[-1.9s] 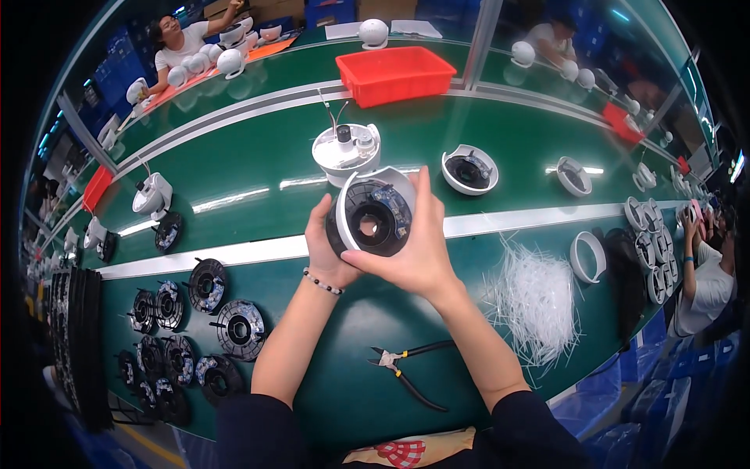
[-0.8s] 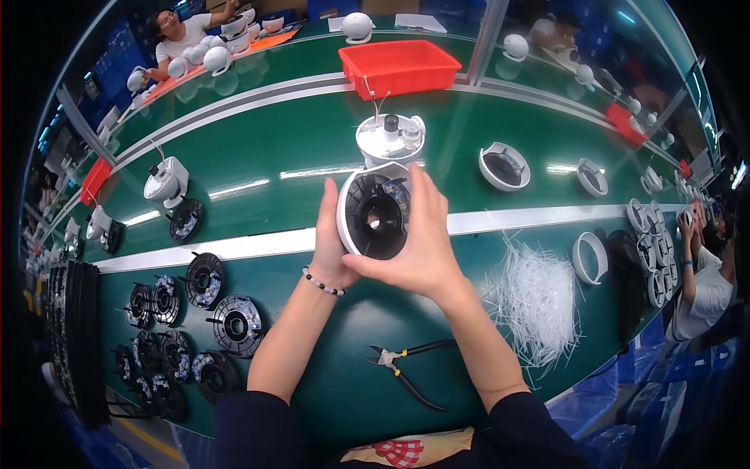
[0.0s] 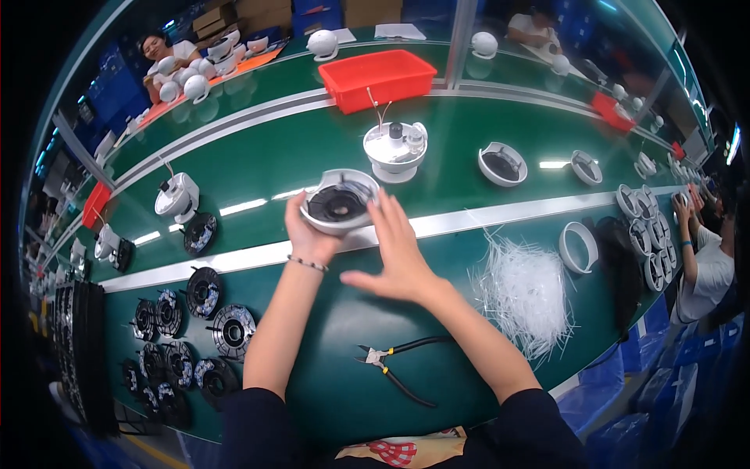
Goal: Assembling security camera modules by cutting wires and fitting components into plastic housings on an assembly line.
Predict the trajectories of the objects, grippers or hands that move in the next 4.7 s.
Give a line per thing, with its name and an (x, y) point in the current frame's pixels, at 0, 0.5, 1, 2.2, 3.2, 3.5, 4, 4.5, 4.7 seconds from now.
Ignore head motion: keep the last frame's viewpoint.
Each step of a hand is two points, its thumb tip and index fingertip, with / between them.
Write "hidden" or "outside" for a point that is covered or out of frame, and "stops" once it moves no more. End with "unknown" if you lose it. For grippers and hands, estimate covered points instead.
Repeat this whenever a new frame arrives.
black-handled cutting pliers: (389, 361) (398, 359) (551, 269) (442, 323) (354, 373) stops
white notched plastic ring: (340, 202) (379, 162) stops
black disc with circuit board: (337, 205) (379, 162) stops
white camera housing with wires: (395, 149) (395, 149) (432, 159) (443, 155) (458, 146) stops
black disc with circuit board: (199, 232) (199, 232) (199, 232) (199, 232) (278, 212) (276, 198) (246, 209) (184, 228) (172, 235)
white notched plastic ring: (578, 247) (578, 247) (578, 247) (578, 247) (579, 243) (574, 249) (365, 289) (356, 275) (347, 270)
left hand: (306, 191)/(334, 182) (299, 155)/(283, 141) (419, 172)/(405, 151) (436, 163)/(435, 153) (268, 206)/(255, 186) (269, 181)/(264, 173) (290, 185)/(289, 173) (281, 194)/(281, 181) (277, 195)/(277, 182)
right hand: (351, 283)/(376, 205) (428, 399)/(421, 349) (553, 291)/(569, 252) (473, 342)/(459, 302) (560, 255)/(574, 251) (559, 256)/(562, 257) (415, 299)/(409, 293) (347, 318)/(348, 306) (345, 306)/(350, 244)

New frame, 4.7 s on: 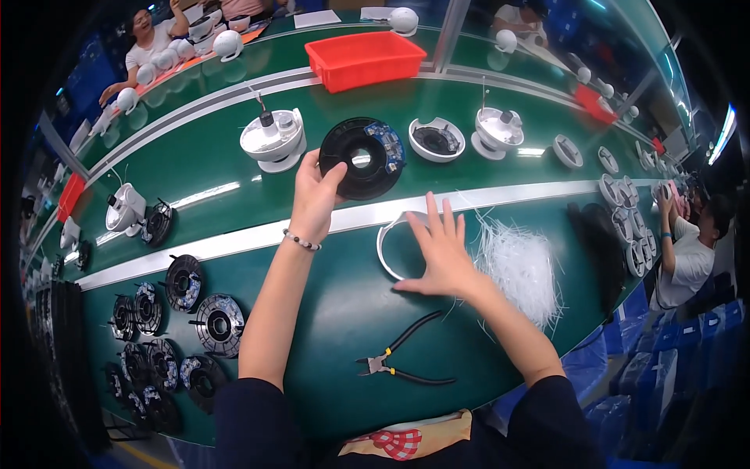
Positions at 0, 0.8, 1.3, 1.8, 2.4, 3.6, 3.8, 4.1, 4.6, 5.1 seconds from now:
black-handled cutting pliers: (393, 361) (393, 361) (393, 361) (393, 361) (393, 361) (393, 361) (393, 361) (349, 356) (442, 293) (453, 162)
black disc with circuit board: (361, 158) (298, 201) (273, 213) (301, 213) (285, 206) (286, 218) (268, 182) (374, 154) stops
white notched plastic ring: (410, 246) (325, 192) (299, 204) (310, 210) (292, 204) (287, 213) (270, 181) (374, 155) stops
white camera housing with wires: (272, 138) (272, 138) (272, 138) (272, 138) (272, 138) (272, 138) (272, 138) (272, 138) (371, 124) (394, 184)
left hand: (345, 162)/(340, 149) (273, 169)/(329, 158) (268, 183)/(309, 173) (271, 186)/(318, 171) (244, 190)/(298, 169) (266, 197)/(292, 182) (247, 167)/(258, 165) (279, 140)/(271, 123) (375, 136)/(370, 123) (370, 205)/(370, 149)
right hand: (404, 285)/(412, 219) (310, 234)/(384, 150) (287, 245)/(358, 159) (301, 252)/(338, 160) (279, 252)/(316, 159) (282, 256)/(325, 187) (338, 404)/(323, 332) (371, 388)/(356, 348) (430, 337)/(434, 289) (491, 188)/(468, 140)

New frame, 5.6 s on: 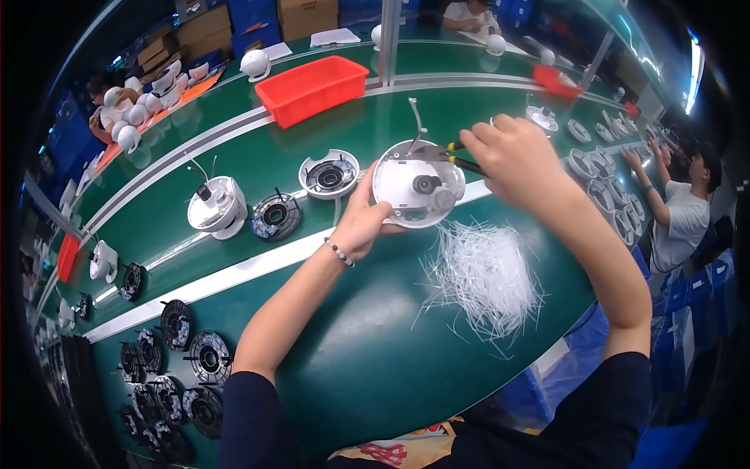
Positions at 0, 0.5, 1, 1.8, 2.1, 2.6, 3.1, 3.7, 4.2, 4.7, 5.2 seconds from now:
black-handled cutting pliers: (454, 154) (415, 323) (406, 333) (376, 372) (383, 269) (288, 141) (282, 152) (267, 190) (278, 252) (255, 272) (177, 299)
white camera housing with wires: (416, 184) (422, 134) (434, 129) stops
black disc with circuit board: (275, 217) (275, 217) (311, 198) (273, 322) (198, 383) stops
black disc with circuit board: (132, 281) (132, 281) (132, 281) (132, 281) (132, 281) (132, 281) (132, 281) (132, 281) (88, 312) (105, 401) (115, 421)
left hand: (393, 209)/(386, 162) (423, 146)/(419, 143) (311, 180)/(317, 163) (260, 309)/(264, 292) (251, 182)/(249, 174) (256, 163)/(257, 162) (249, 159)/(249, 158) (190, 257)/(175, 234) (119, 295)/(116, 288) (104, 371)/(103, 386) (132, 236)/(138, 238)
right hand: (498, 165)/(473, 134) (444, 331)/(431, 298) (432, 345)/(415, 310) (402, 375)/(378, 351) (416, 277)/(390, 243) (318, 136)/(298, 123) (308, 148)/(293, 137) (309, 187)/(265, 154) (317, 253)/(273, 225) (287, 271)/(251, 247) (205, 301)/(173, 272)

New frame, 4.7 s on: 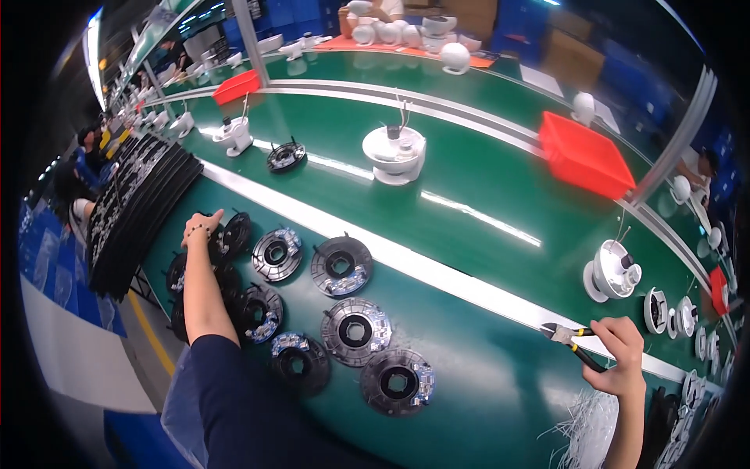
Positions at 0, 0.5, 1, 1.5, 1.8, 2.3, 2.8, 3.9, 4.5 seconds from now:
black-handled cutting pliers: (578, 340) (530, 317) (577, 239) (608, 275) (637, 327) (590, 367) (528, 358) (532, 354) (521, 349)
black disc with circuit board: (193, 243) (186, 264) stops
white camera housing with wires: (394, 152) (394, 150) (504, 214) (534, 243) (547, 256) (199, 172) (436, 181) (535, 227) (535, 227)
black disc with circuit board: (286, 156) (286, 156) (286, 156) (286, 156) (286, 156) (286, 156) (286, 156) (155, 242) (163, 243)
left hand: (220, 214)/(201, 220) (389, 144)/(386, 149) (479, 213)/(470, 178) unknown
right hand: (592, 357)/(596, 322) (554, 343)/(561, 295) (588, 280)/(605, 242) (613, 310)/(628, 278) (632, 360)/(656, 322) (590, 396)/(605, 358) (536, 382)/(541, 341) (541, 373)/(542, 345) (524, 367)/(528, 337)

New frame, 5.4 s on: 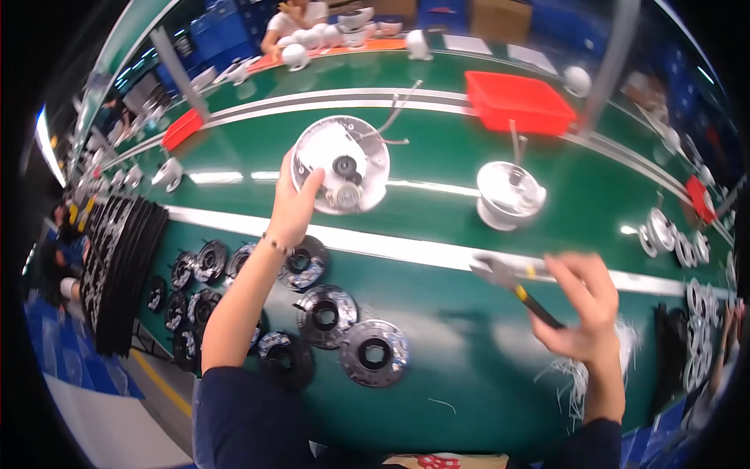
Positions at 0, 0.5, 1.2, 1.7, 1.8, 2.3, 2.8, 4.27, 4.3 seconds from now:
black-handled cutting pliers: (524, 284) (579, 245) (597, 365) (533, 379) (518, 386) (527, 354) (510, 353) (481, 372) (481, 372)
white camera housing with wires: (340, 165) (499, 244) (454, 205) (379, 242) (379, 244) stops
left hand: (319, 169)/(309, 146) (445, 229)/(435, 169) (424, 197)/(414, 170) (363, 223)/(366, 226) (364, 231)/(364, 232) (277, 362)/(274, 344) (356, 427)/(347, 411) (270, 372)/(270, 367) (270, 376)/(270, 371)
right hand: (550, 305)/(555, 262) (578, 273)/(592, 227) (600, 374)/(615, 334) (549, 392)/(547, 358) (537, 398)/(533, 364) (530, 375)/(541, 342) (510, 358)/(528, 325) (339, 426)/(325, 408) (340, 425)/(325, 407)

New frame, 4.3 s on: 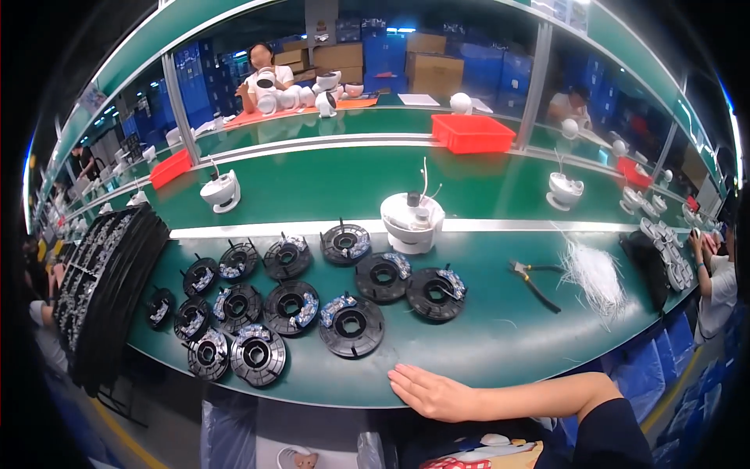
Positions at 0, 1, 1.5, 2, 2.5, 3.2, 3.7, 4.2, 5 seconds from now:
stack of white plastic rings: (298, 460) (538, 321) (611, 230) (609, 230) (620, 229) stops
stack of white plastic rings: hidden hidden hidden hidden hidden outside outside (491, 352) (643, 271)
left hand: (286, 416)/(282, 413) (618, 223)/(616, 221) (599, 231)/(598, 232) (592, 221)/(585, 218) (279, 377)/(289, 365) outside (391, 435)/(380, 429) (547, 336)/(538, 309) (631, 263)/(624, 270)
right hand: (417, 400)/(398, 381) (625, 248)/(612, 227) (636, 236)/(627, 232) (630, 247)/(627, 246) (620, 265)/(615, 272) (459, 378)/(413, 356) (448, 393)/(409, 361) (516, 418)/(512, 351) (661, 280)/(649, 282)

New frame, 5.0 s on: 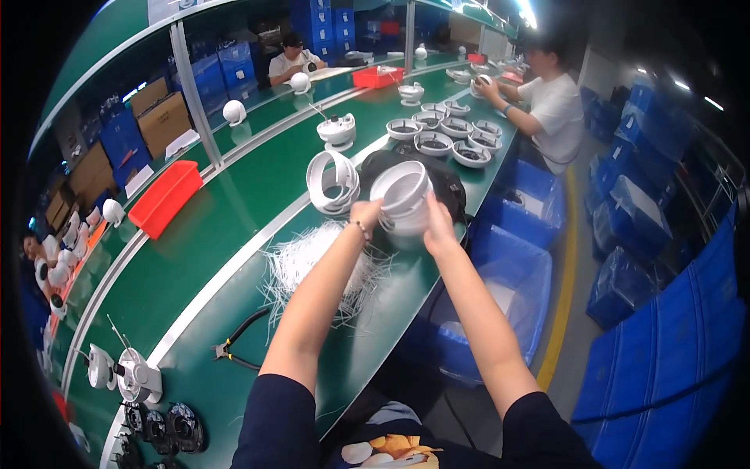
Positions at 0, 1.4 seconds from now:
stack of white plastic rings: (402, 197) (256, 359)
left hand: (384, 196)/(383, 206) outside
right hand: (434, 189)/(426, 194) (255, 452)/(226, 462)

